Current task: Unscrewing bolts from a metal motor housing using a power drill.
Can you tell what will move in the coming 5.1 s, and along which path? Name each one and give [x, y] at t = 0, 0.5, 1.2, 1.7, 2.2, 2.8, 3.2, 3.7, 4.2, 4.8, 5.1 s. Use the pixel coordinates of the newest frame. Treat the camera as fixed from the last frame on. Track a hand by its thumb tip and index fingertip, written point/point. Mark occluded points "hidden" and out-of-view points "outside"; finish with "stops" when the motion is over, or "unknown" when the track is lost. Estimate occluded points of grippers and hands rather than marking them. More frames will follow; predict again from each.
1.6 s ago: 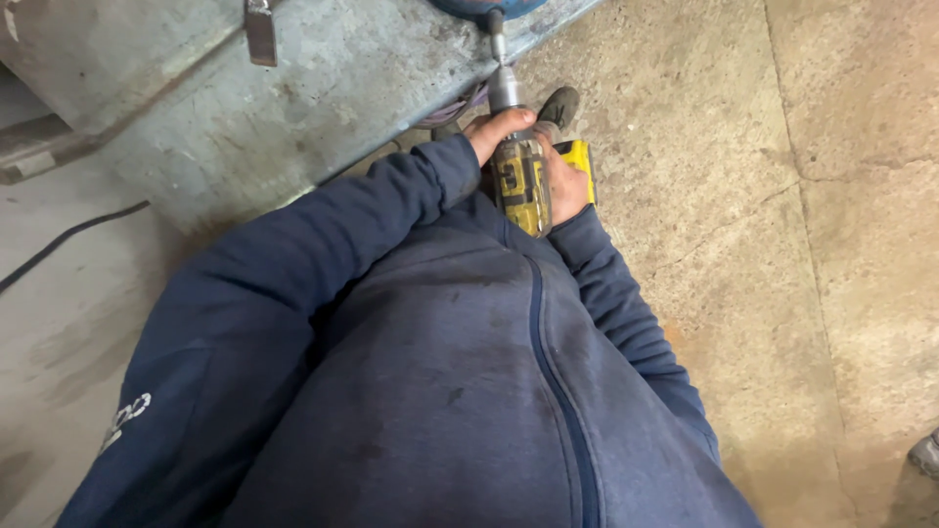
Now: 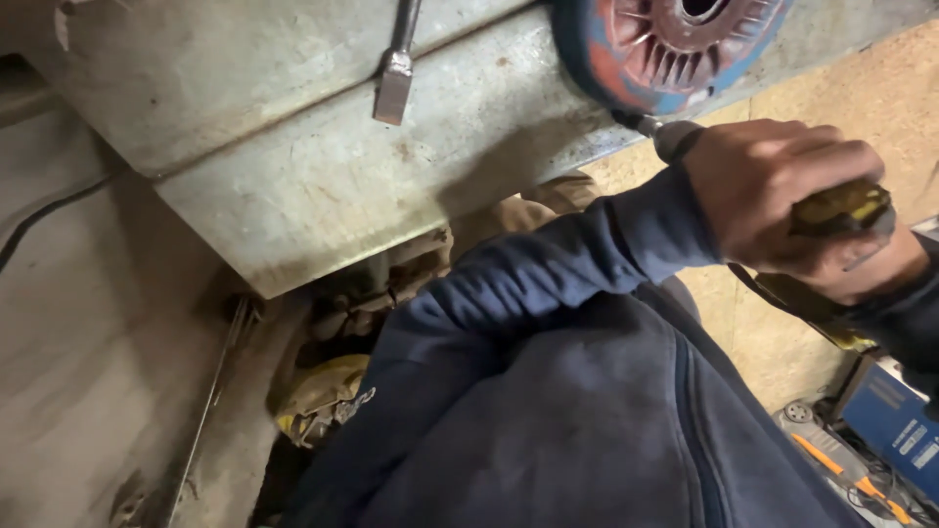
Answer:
yellow and black power drill: [778, 191] [866, 273] [834, 286] [835, 289] [827, 285] [838, 291] [838, 297] [847, 299] [823, 291] [811, 280] [810, 280]
left hand: [862, 239]/[877, 166] [907, 360]/[930, 294] [879, 390]/[904, 347] [877, 390]/[908, 353] [881, 393]/[897, 344] [884, 396]/[898, 347] [889, 395]/[902, 344] [891, 406]/[910, 355] [883, 399]/[903, 357] [844, 385]/[882, 358] [852, 382]/[884, 353]
right hand: [904, 234]/[901, 217] [839, 383]/[831, 326] [766, 307]/[788, 285] [762, 310]/[783, 294] [760, 304]/[777, 292] [773, 311]/[791, 296] [778, 312]/[798, 294] [777, 319]/[796, 308] [750, 300]/[767, 280] [744, 289]/[749, 275] [746, 288]/[753, 271]

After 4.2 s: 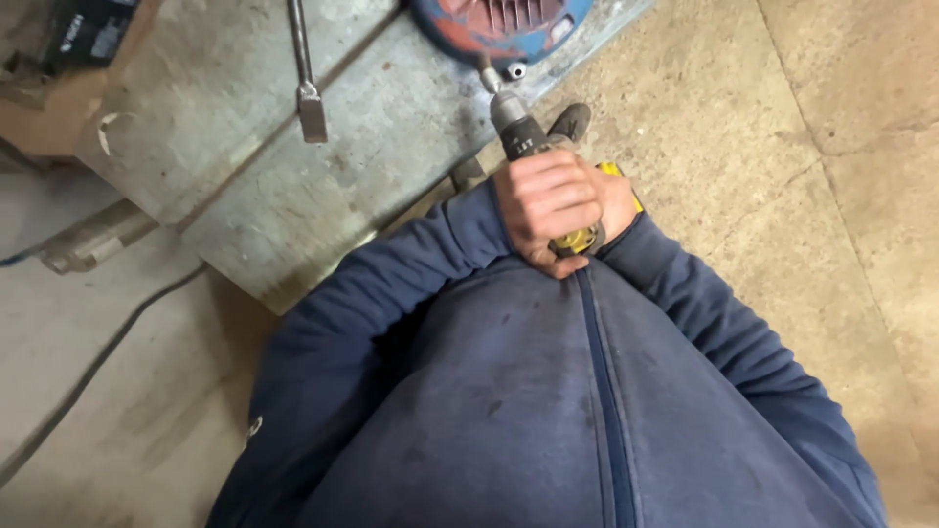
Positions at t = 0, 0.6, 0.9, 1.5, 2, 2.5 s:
yellow and black power drill: [543, 176] [562, 173] [558, 173] [560, 174] [575, 179] [569, 176]
left hand: [591, 264]/[594, 211] [599, 268]/[612, 224] [603, 262]/[609, 217] [609, 267]/[611, 219] [609, 271]/[622, 231] [599, 270]/[613, 230]
right hand: [550, 217]/[552, 190] [564, 211]/[563, 195] [564, 209]/[566, 190] [570, 207]/[571, 189] [581, 207]/[581, 193] [572, 212]/[575, 191]

